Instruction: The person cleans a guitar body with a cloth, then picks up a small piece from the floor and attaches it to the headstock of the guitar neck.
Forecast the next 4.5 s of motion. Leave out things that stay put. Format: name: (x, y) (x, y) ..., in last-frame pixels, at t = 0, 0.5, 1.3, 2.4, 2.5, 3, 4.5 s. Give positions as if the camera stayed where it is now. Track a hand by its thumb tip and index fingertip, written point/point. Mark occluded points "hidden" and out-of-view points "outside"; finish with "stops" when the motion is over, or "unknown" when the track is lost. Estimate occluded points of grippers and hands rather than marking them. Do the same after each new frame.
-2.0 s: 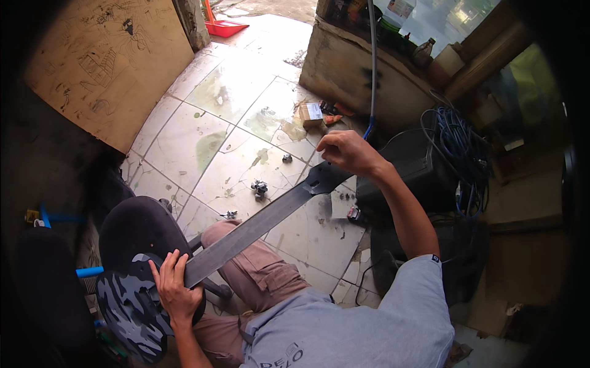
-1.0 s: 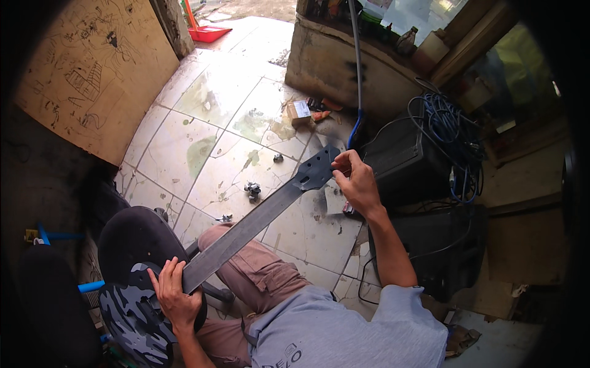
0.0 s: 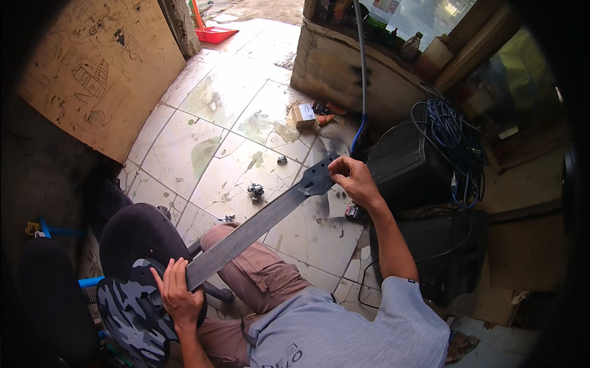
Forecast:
black-painted masking tape scrap: hidden hidden (330, 175) (326, 177) (326, 177) (334, 177) (332, 189)
right hand: (334, 175)/(331, 169) (334, 173)/(333, 165) (336, 177)/(337, 168) (331, 174)/(334, 177) (331, 173)/(334, 176) (342, 168)/(341, 172) (324, 191)/(326, 187)

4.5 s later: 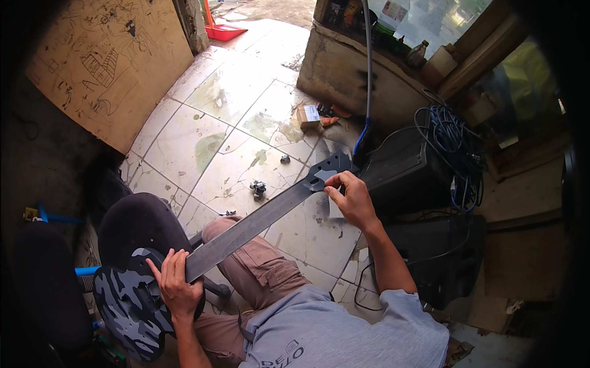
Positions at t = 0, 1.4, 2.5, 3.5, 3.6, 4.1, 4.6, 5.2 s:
black-painted masking tape scrap: (336, 188) hidden (334, 185) (347, 168) (353, 167) hidden hidden hidden
right hand: (328, 189)/(330, 185) (326, 183)/(327, 174) (331, 184)/(333, 181) (341, 150)/(342, 159) (345, 148)/(349, 159) (326, 179)/(325, 175) (321, 184)/(321, 180) (320, 185)/(320, 179)

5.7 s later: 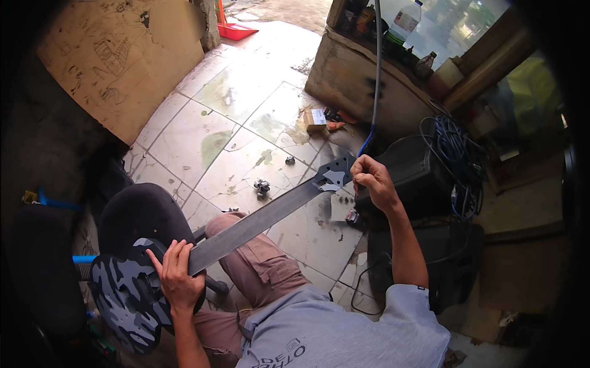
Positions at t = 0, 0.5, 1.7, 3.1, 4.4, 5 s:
black-painted masking tape scrap: (357, 179) hidden (351, 208) (357, 200) (320, 243) (320, 243)
right hand: (353, 177)/(355, 177) (319, 185)/(330, 184) (351, 209)/(358, 209) (355, 193)/(358, 191) (333, 181)/(330, 177) (325, 184)/(328, 183)

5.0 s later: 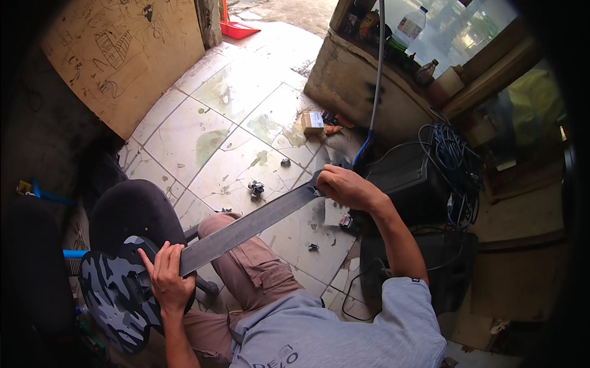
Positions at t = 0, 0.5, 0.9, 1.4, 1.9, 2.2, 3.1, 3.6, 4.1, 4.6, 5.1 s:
right hand: (322, 188)/(325, 187) (327, 184)/(328, 181) (347, 172)/(343, 174) (337, 160)/(345, 164) (319, 177)/(314, 171) (319, 176)/(315, 172) (328, 168)/(323, 164) (324, 176)/(320, 172) (325, 175)/(323, 169) (330, 167)/(327, 161) (371, 146)/(364, 147)

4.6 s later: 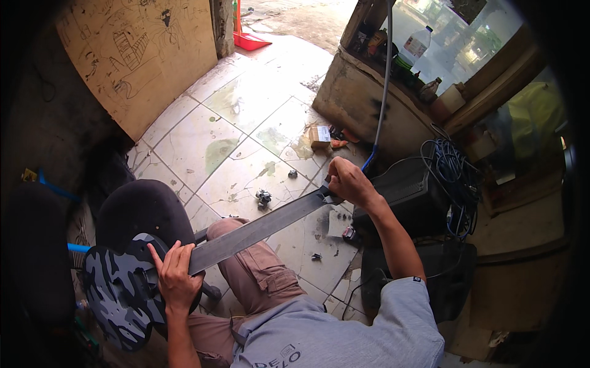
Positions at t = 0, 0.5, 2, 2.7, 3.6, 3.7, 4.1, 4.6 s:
right hand: (337, 178)/(334, 173) (376, 160)/(369, 160) (355, 223)/(355, 222) (354, 218)/(348, 225) (355, 169)/(351, 164) (354, 172)/(348, 169) (354, 172)/(347, 168) (348, 173)/(347, 170)

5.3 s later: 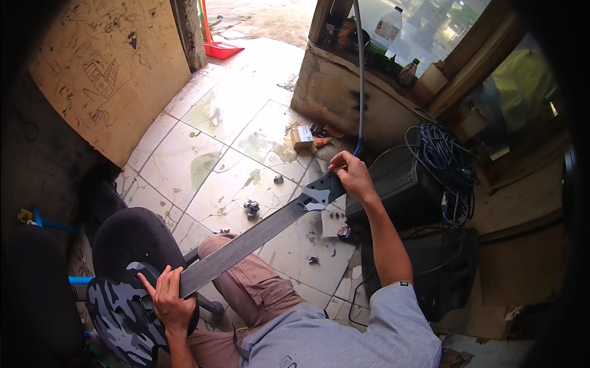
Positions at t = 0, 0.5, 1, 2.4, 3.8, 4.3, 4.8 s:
right hand: (337, 167)/(333, 163) (331, 170)/(330, 170) (330, 171)/(328, 169) (336, 168)/(334, 165) (356, 182)/(354, 181) (356, 202)/(358, 202) (360, 200)/(357, 197)

